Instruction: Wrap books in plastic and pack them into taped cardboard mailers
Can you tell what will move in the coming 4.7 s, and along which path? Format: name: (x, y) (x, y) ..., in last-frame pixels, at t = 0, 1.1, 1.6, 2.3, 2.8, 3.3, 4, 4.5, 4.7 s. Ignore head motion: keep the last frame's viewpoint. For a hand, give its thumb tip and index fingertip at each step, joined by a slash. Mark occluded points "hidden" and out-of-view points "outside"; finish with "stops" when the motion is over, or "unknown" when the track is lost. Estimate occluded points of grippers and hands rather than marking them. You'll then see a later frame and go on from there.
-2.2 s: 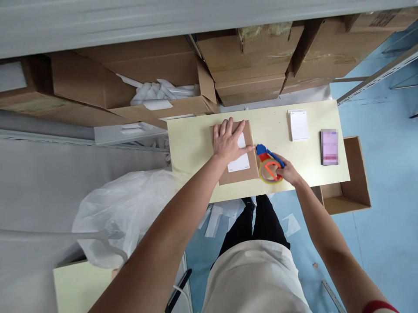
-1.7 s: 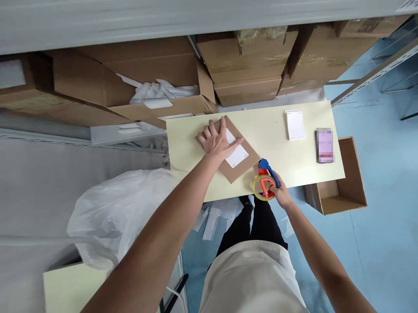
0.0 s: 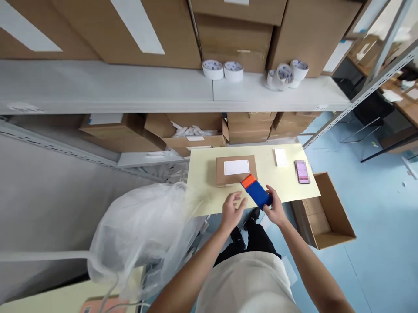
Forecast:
small brown cardboard mailer box: (236, 170) (236, 170) (236, 170) (236, 170) (236, 175) (239, 182) (243, 176) (246, 174) (243, 172)
blue and orange tape dispenser with yellow roll: (257, 191) (261, 127) (260, 84) stops
left hand: (246, 196)/(242, 191) (259, 127)/(250, 127) (253, 77)/(250, 80) (211, 170)/(206, 171) (217, 180)/(218, 177) (220, 178)/(221, 178) (224, 172)/(225, 172) (236, 164)/(233, 158) (269, 158)/(268, 154)
right hand: (263, 204)/(265, 186) (265, 147)/(272, 130) (260, 94)/(269, 82) (260, 183)/(261, 169) (253, 186)/(256, 175) (257, 175)/(257, 173) (257, 175)/(256, 168) (265, 170)/(265, 162) (279, 166)/(275, 160)

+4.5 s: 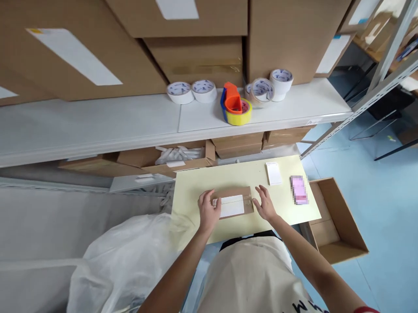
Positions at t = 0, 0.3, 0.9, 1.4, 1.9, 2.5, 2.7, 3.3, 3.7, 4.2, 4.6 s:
white adhesive shipping label: (274, 174) (274, 174) (273, 176) (276, 174) (276, 176) (269, 169) (261, 164) (266, 177) (262, 177) (256, 172) (264, 190)
left hand: (218, 197)/(215, 190) (257, 185)/(257, 179) (270, 192)/(268, 189) (274, 178)/(272, 183) (272, 181)/(270, 182) (266, 167)/(264, 170) (254, 162)/(249, 161) (269, 171)/(269, 177) (270, 168)/(270, 171) (256, 160)/(255, 164) (262, 172)/(261, 177)
right hand: (254, 198)/(255, 187) (274, 186)/(270, 177) (280, 186)/(273, 186) (278, 185)/(277, 188) (282, 177)/(283, 176) (274, 170)/(274, 168) (273, 169)/(272, 173) (270, 174)/(270, 176) (272, 176)/(269, 171) (281, 178)/(277, 174) (269, 190)/(271, 177)

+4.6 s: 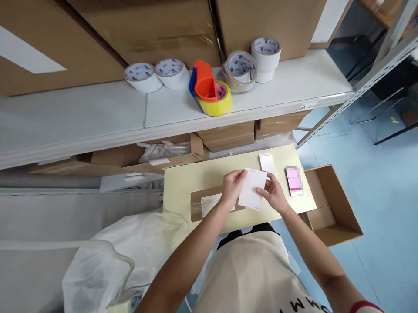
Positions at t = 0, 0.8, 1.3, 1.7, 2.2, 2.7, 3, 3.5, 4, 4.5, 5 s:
white adhesive shipping label: (252, 189) (204, 246) (183, 297) (171, 307) outside (149, 311) (163, 311) (183, 294) (200, 247) (200, 205) (169, 229)
white label backing paper: hidden hidden hidden hidden hidden hidden hidden (163, 269) (166, 248) (137, 230) (104, 212)
left hand: (249, 169)/(249, 174) (189, 281)/(200, 260) outside/(179, 301) outside outside outside outside (157, 300)/(168, 289) (138, 257)/(148, 252) (104, 247)/(112, 253) (82, 222)/(86, 216)
right hand: (257, 189)/(261, 173) (198, 272)/(194, 265) (188, 295)/(188, 286) (181, 307)/(181, 295) outside outside outside/(170, 312) (195, 306)/(207, 291) (217, 248)/(226, 243) (218, 203)/(225, 204) (174, 227)/(186, 224)

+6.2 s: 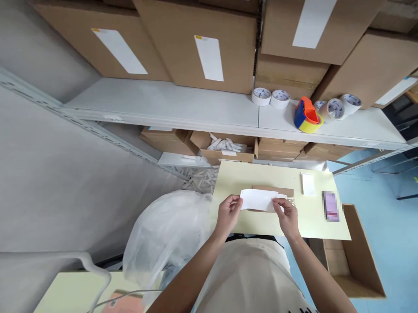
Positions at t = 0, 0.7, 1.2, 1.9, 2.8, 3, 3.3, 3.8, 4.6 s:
small brown cardboard mailer box: (272, 198) (272, 198) (272, 198) (272, 198) (274, 205) (291, 216) (339, 242) (408, 295) outside
white adhesive shipping label: (259, 200) (275, 199) (274, 201) (273, 200) (274, 208) (292, 220) (340, 246) (409, 298) outside
left hand: (243, 199)/(243, 202) (263, 198)/(259, 194) (261, 200)/(257, 195) (269, 214)/(270, 198) unknown
right hand: (275, 202)/(272, 202) (287, 201)/(285, 200) (285, 204)/(281, 201) (279, 213)/(279, 196) (296, 213)/(296, 206) (318, 231)/(312, 223) (369, 270)/(363, 261) outside outside

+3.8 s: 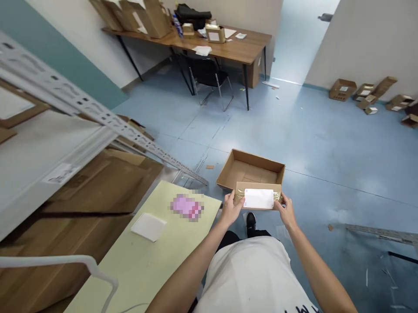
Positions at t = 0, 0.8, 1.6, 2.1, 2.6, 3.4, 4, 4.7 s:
small brown cardboard mailer box: (258, 197) (260, 180) hidden hidden hidden hidden hidden hidden
white adhesive shipping label: (259, 199) (260, 174) hidden hidden hidden hidden hidden hidden
left hand: (242, 197)/(235, 189) (253, 187)/(251, 181) outside outside outside outside unknown
right hand: (275, 200)/(279, 191) (278, 194)/(279, 186) outside/(159, 305) outside outside unknown

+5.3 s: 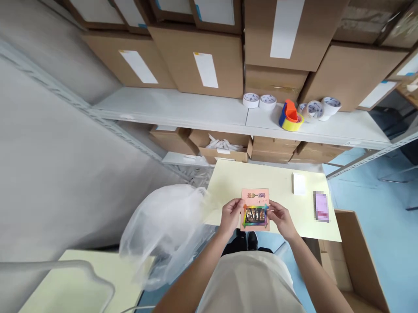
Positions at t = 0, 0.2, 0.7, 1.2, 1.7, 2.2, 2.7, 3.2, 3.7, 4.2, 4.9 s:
small pink book: (255, 210) (256, 202) (263, 197) (273, 198) (268, 201) (270, 194) (271, 195) (277, 197) (284, 195) (286, 201) (263, 191)
left hand: (245, 199)/(246, 204) (245, 192)/(246, 199) (252, 204)/(252, 206) (264, 203)/(264, 204) (262, 197)/(269, 200) (262, 200)/(263, 200) (261, 201)/(259, 201) (266, 202)/(266, 201) (274, 197)/(273, 196) (282, 201)/(277, 203) (255, 190)/(254, 192)
right hand: (268, 210)/(264, 200) (267, 203)/(264, 197) (272, 193)/(270, 191) (287, 183)/(283, 179) (283, 184)/(282, 181) (285, 178)/(283, 179) (287, 180)/(284, 180) (289, 183)/(286, 175) (291, 181)/(288, 181) (293, 183)/(290, 176) (271, 198)/(272, 185)

